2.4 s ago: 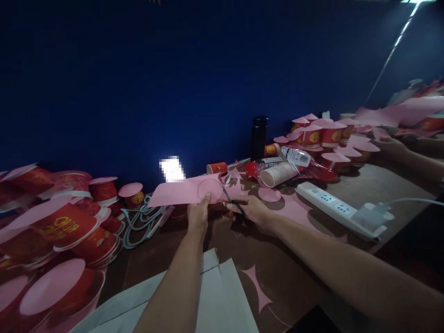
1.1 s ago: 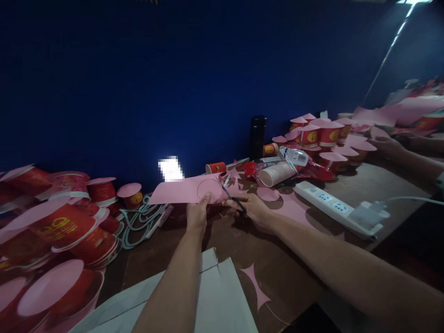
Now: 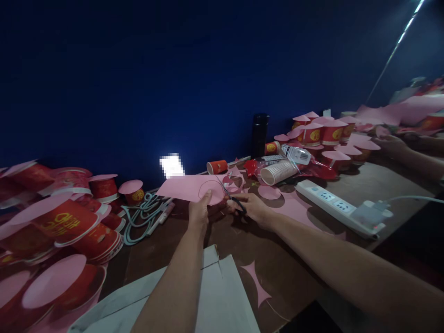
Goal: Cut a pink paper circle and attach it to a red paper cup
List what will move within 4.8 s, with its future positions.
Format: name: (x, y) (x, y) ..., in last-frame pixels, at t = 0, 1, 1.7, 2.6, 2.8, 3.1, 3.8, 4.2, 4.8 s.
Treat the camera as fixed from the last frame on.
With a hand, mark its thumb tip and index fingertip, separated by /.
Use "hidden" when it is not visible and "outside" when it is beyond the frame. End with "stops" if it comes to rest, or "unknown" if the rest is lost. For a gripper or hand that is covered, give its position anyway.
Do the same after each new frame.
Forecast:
pink paper sheet with traced circle: (195, 188) (194, 186) (195, 184) (198, 184) (199, 182) stops

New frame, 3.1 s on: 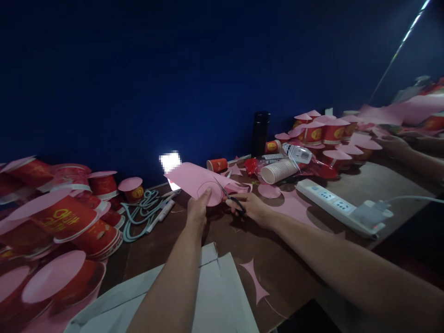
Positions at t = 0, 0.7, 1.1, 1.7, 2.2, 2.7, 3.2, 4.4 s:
left hand: (210, 187)/(206, 186) (210, 187)/(205, 185) (210, 188)/(205, 185) (208, 189)/(203, 187) (209, 194)/(206, 191) (210, 195)/(207, 190) (209, 194)/(206, 189) (207, 197)/(204, 188)
right hand: (226, 201)/(224, 201) (227, 203)/(224, 203) (226, 203)/(223, 202) (225, 206)/(223, 203) (226, 207)/(223, 204) (226, 208)/(223, 204) (226, 208)/(223, 205) (226, 212)/(222, 206)

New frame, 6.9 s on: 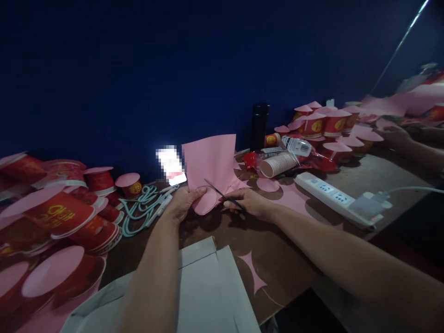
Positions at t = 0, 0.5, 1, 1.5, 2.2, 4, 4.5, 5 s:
pink paper sheet with traced circle: (211, 167) (208, 169) (209, 170) (211, 172) (225, 158) (231, 160) (231, 161) (229, 166)
black-handled scissors: (225, 197) (225, 197) (225, 199) (225, 200) (233, 185) stops
left hand: (208, 189)/(208, 186) (208, 190)/(208, 187) (206, 190)/(206, 187) (204, 190)/(205, 188) (215, 181)/(214, 180) (212, 182)/(210, 180) stops
right hand: (223, 204)/(218, 200) (223, 205)/(219, 201) (223, 205)/(219, 203) (223, 207)/(219, 204) (229, 190)/(224, 183) (230, 192)/(222, 185) stops

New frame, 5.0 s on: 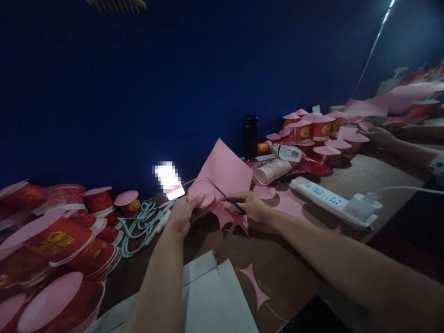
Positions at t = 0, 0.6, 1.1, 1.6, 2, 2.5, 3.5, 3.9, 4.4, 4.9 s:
pink paper sheet with traced circle: (224, 178) (223, 180) (226, 182) (225, 183) (224, 184) (223, 186) (224, 190) (224, 191) (225, 192) (223, 199)

